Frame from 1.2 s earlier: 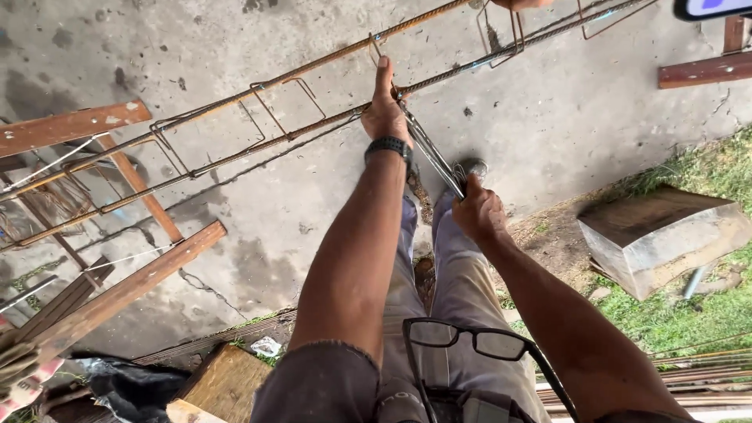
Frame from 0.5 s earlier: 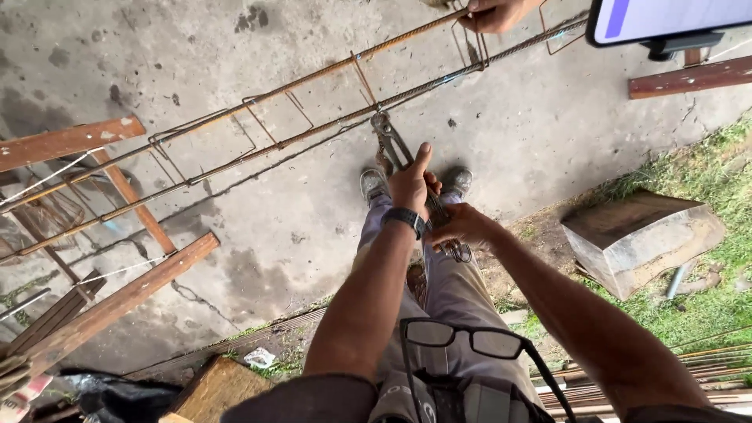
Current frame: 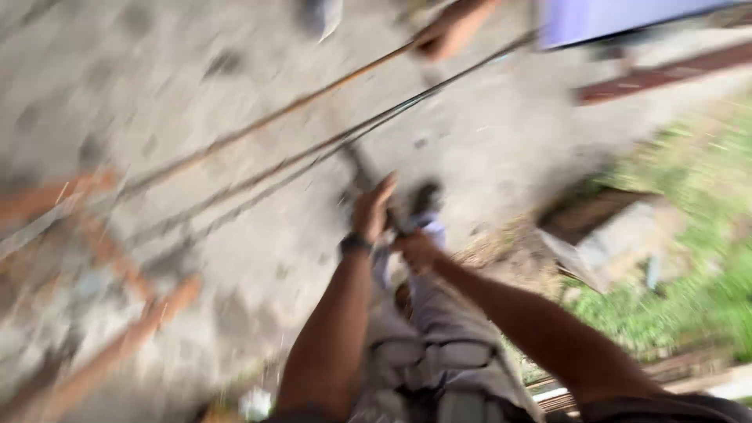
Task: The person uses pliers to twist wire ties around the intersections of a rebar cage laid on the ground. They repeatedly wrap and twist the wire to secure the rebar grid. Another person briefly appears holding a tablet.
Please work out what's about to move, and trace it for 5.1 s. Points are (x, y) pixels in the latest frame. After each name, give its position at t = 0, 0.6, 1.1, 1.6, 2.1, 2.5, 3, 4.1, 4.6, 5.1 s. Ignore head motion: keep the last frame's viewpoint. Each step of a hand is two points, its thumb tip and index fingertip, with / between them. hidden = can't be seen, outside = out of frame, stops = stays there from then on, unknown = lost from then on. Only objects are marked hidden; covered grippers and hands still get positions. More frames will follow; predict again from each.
long steel pincer pliers: (370, 180) (367, 190) (363, 190) (373, 194) (364, 189) (374, 187) (366, 197) (425, 222) (615, 221) outside
small bundle of tie wire: hidden hidden hidden (414, 284) (403, 284) (393, 284) hidden hidden (589, 286) (720, 302)
left hand: (398, 177)/(396, 183) (394, 184)/(389, 205) (400, 190)/(390, 201) (398, 193)/(383, 213) (396, 193)/(378, 204) (389, 194)/(374, 213) (395, 189)/(385, 205) (444, 242)/(439, 240) (618, 277)/(625, 256) outside
right hand: (393, 242)/(411, 245) (381, 260)/(393, 253) (379, 252)/(380, 257) (384, 275)/(384, 278) (386, 254)/(395, 256) (369, 274)/(374, 278) (371, 275)/(374, 278) (434, 278)/(438, 287) (617, 252)/(598, 271) outside

